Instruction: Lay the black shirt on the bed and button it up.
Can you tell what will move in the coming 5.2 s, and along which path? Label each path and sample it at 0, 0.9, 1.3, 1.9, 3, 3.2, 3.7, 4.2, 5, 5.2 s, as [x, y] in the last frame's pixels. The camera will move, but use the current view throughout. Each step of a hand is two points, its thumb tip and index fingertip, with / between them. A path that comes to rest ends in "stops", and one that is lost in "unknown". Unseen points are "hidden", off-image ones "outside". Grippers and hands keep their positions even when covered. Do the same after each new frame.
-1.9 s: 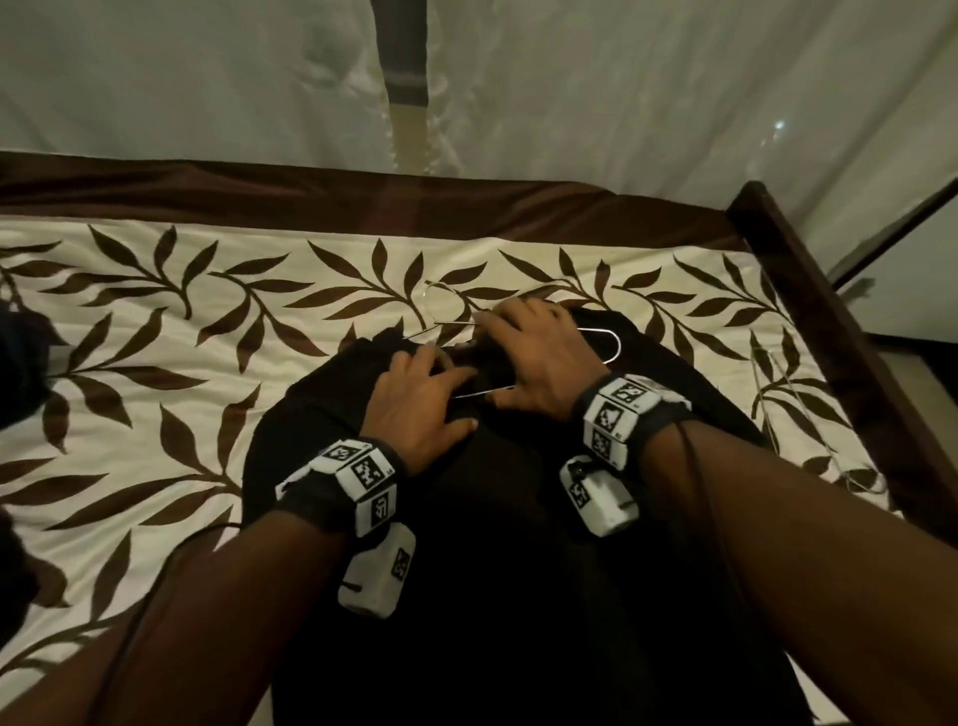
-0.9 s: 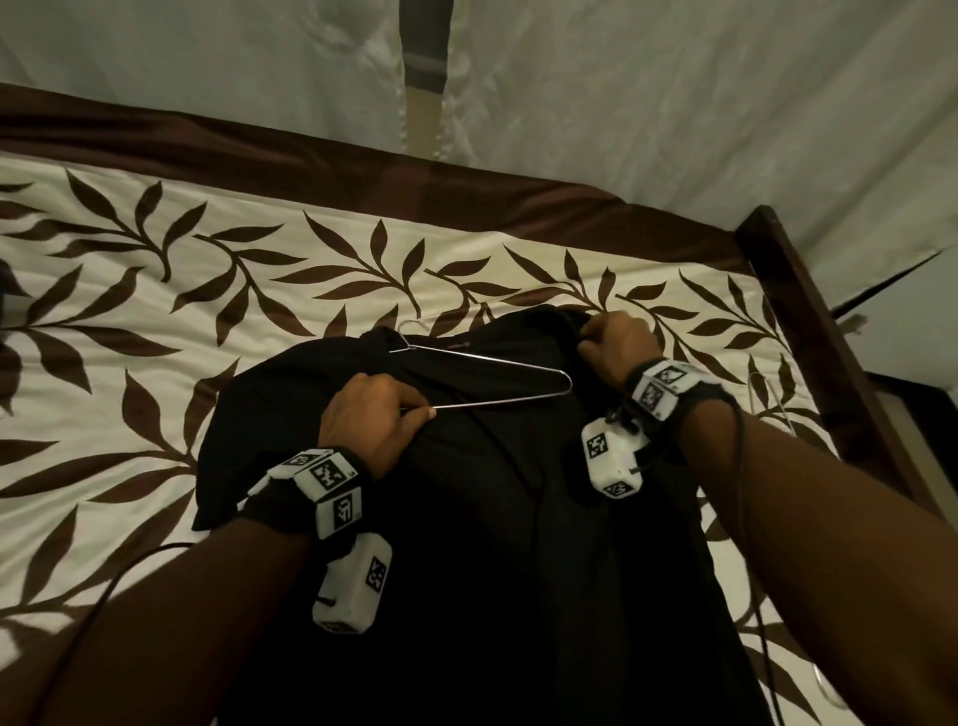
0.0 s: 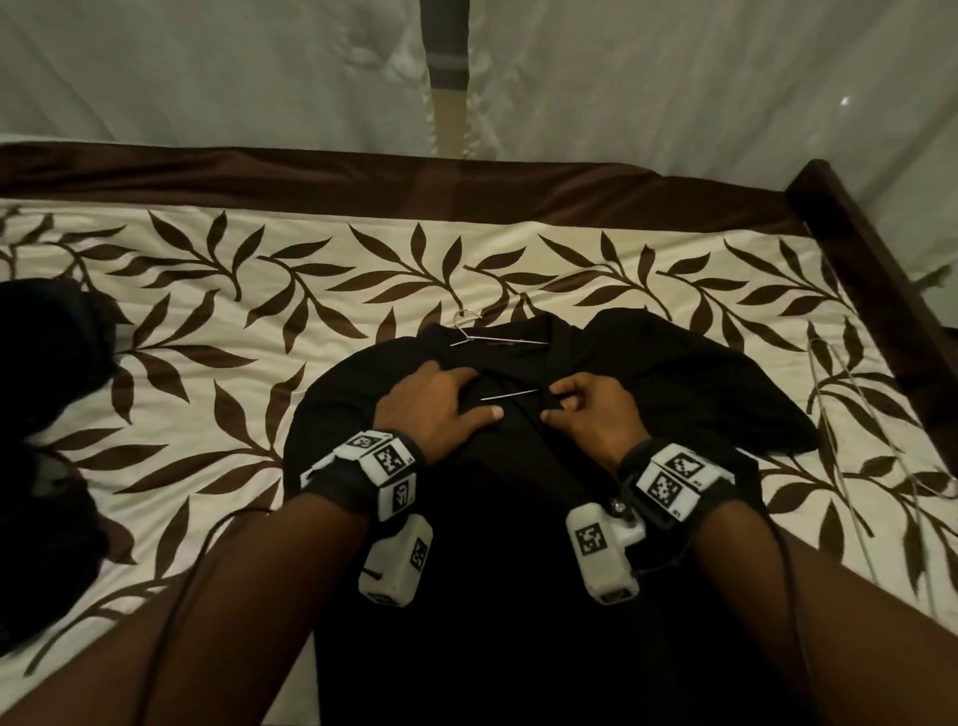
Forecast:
left hand: [495, 410]/[472, 370] [480, 404]/[504, 382] [492, 395]/[494, 377] [504, 395]/[509, 385] [526, 403]/[551, 385] [533, 396]/[544, 390] [543, 383]/[540, 389] [537, 400]/[526, 369] [535, 418]/[535, 368] [529, 409]/[530, 368]
right hand: [543, 412]/[550, 395] [558, 410]/[563, 412] [565, 408]/[564, 403] [524, 403]/[536, 382] [525, 416]/[530, 398] [538, 407]/[546, 393] [548, 407]/[555, 406] [543, 415]/[550, 415] [539, 402]/[538, 405] [537, 404]/[536, 404]

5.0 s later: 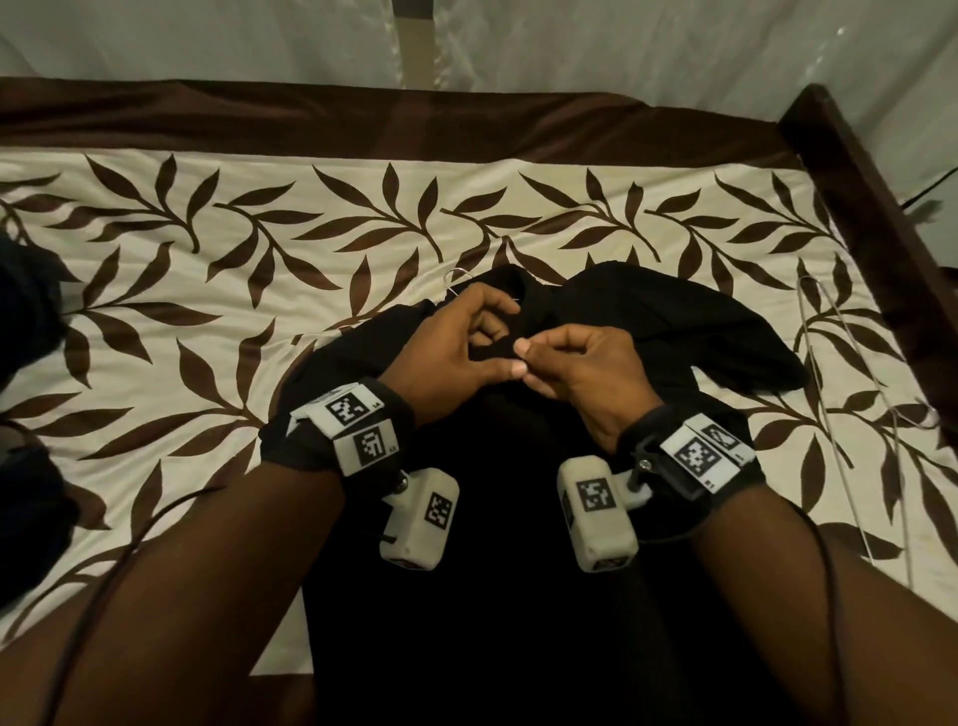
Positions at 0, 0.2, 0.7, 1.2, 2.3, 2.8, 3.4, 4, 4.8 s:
black button-up shirt: [512, 472] [511, 472] [511, 472] [513, 471] [541, 539] [563, 648] [546, 561] [541, 572] [505, 579]
left hand: [520, 363]/[518, 310] [512, 353]/[513, 311] [509, 357]/[510, 326] [502, 355]/[503, 315] [424, 671]/[428, 659] outside [455, 714]/[422, 641] [405, 718]/[382, 682] [466, 608]/[466, 598]
right hand: [523, 345]/[522, 349] [521, 348]/[520, 348] [521, 362]/[523, 344] [522, 336]/[516, 331] [623, 567]/[619, 552] [879, 615]/[860, 589] [763, 573]/[776, 589] [799, 610]/[822, 625] [571, 666]/[553, 645]

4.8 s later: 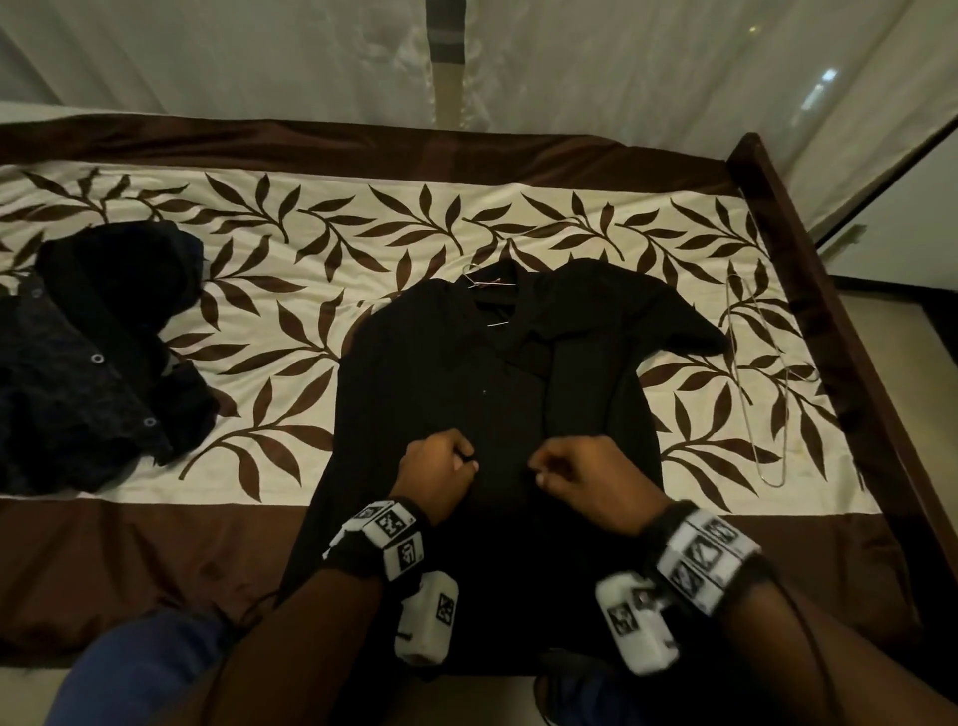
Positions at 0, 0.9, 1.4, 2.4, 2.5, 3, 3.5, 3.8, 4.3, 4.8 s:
left hand: [475, 466]/[476, 458] [486, 387]/[490, 389] [490, 393]/[493, 394] [489, 387]/[494, 384] [489, 389]/[494, 386] [488, 392]/[493, 389] [485, 395]/[488, 393] [495, 393]/[498, 390] [499, 396]/[501, 390] [486, 397]/[495, 387]
right hand: [539, 482]/[529, 475] [534, 355]/[535, 351] [523, 372]/[528, 382] [530, 378]/[528, 373] [528, 376]/[528, 379] [542, 372]/[541, 387] [536, 385]/[540, 392] [514, 385]/[515, 391] [507, 393]/[508, 393] [501, 403]/[509, 397]

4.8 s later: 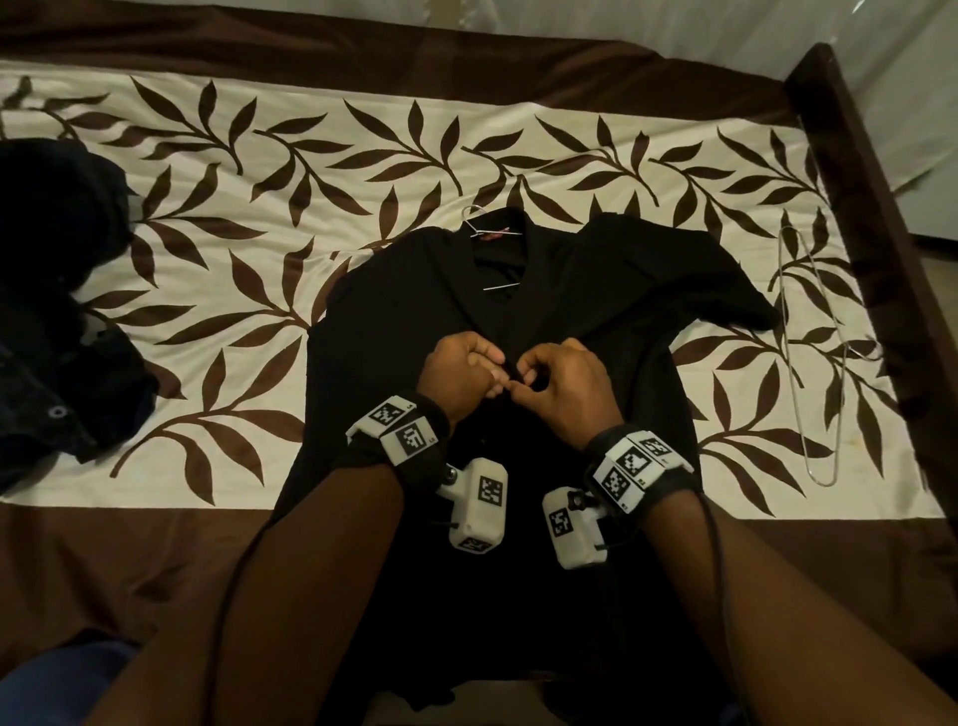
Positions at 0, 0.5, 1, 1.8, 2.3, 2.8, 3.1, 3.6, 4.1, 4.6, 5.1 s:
left hand: [490, 375]/[502, 365] [514, 354]/[509, 372] [500, 362]/[496, 357] [520, 377]/[510, 362] [511, 380]/[509, 358] [501, 355]/[490, 346] [495, 402]/[487, 394] [486, 434]/[487, 436] [492, 436]/[494, 440] [501, 427]/[508, 424] [510, 429]/[513, 425]
right hand: [508, 384]/[519, 377] [506, 390]/[521, 383] [509, 381]/[518, 377] [520, 384]/[522, 371] [526, 369]/[519, 366] [518, 374]/[509, 354] [532, 412]/[554, 394] [559, 419]/[565, 414] [540, 428]/[546, 422] [551, 419]/[546, 408] [529, 432]/[526, 414]

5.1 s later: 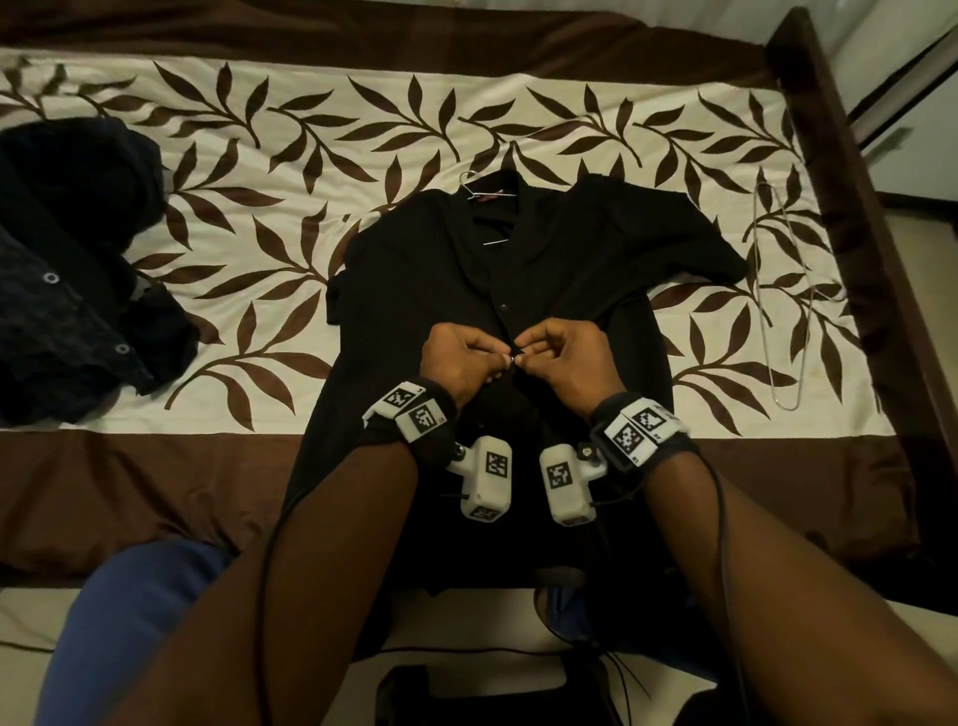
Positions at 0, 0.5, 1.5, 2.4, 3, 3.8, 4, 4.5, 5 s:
left hand: [506, 361]/[508, 356] [495, 363]/[504, 348] [498, 354]/[507, 353] [500, 366]/[501, 350] [502, 345]/[505, 357] [509, 362]/[507, 368] [511, 363]/[504, 375] [507, 357]/[508, 356] [477, 436]/[459, 413]
right hand: [522, 363]/[519, 348] [507, 373]/[510, 354] [508, 373]/[512, 360] [509, 372]/[512, 354] [509, 371]/[513, 357] [516, 379]/[528, 338] [526, 365]/[529, 350] [528, 359]/[527, 344] [557, 417]/[588, 403]

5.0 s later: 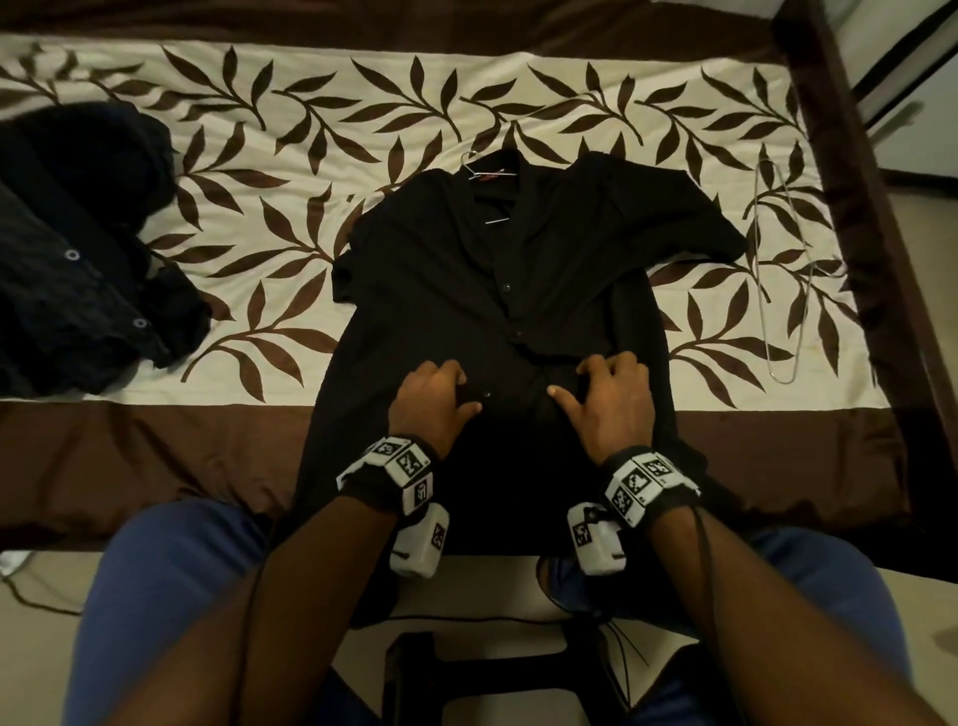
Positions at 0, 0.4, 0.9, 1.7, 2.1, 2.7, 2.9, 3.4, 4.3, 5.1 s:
black button-up shirt: [504, 332] [511, 342] [511, 356] stops
left hand: [478, 407]/[460, 386] [444, 429]/[437, 415] [439, 432]/[432, 405] [498, 443]/[488, 445] [498, 397]/[491, 388] [496, 406]/[494, 394] [493, 402]/[495, 406] [500, 401]/[506, 404] stops
right hand: [555, 388]/[585, 376] [606, 407]/[621, 402] [661, 426]/[654, 411] [644, 464]/[642, 460] [529, 407]/[553, 386] [538, 388]/[544, 386] [556, 378]/[558, 381] [562, 379]/[556, 379] [552, 378]/[558, 386] [569, 403]/[577, 405]

